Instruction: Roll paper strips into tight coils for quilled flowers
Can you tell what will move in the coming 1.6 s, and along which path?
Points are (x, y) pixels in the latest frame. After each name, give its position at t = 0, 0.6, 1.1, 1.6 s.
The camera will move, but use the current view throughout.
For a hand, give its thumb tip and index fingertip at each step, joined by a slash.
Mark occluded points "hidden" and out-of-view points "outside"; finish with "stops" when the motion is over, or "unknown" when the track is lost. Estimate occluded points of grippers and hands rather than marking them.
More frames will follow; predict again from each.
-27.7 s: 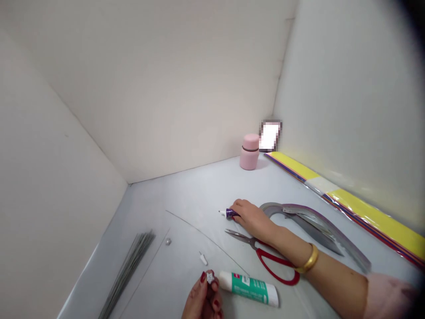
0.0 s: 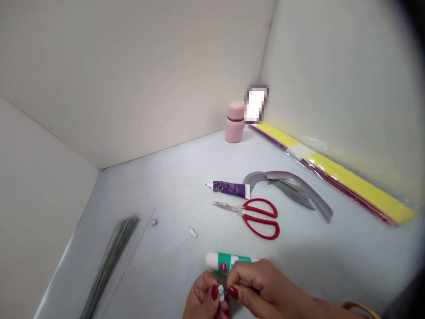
small silver paper coil: (221, 292) (217, 282) (209, 284) (229, 288)
thin floral wire: hidden (239, 291) (245, 300) (276, 310)
left hand: (217, 285)/(218, 293) (232, 293)/(229, 279) (223, 290)/(220, 281) (245, 316)/(224, 283)
right hand: (232, 288)/(231, 307) (236, 288)/(235, 298) (236, 295)/(232, 302) (266, 310)/(247, 306)

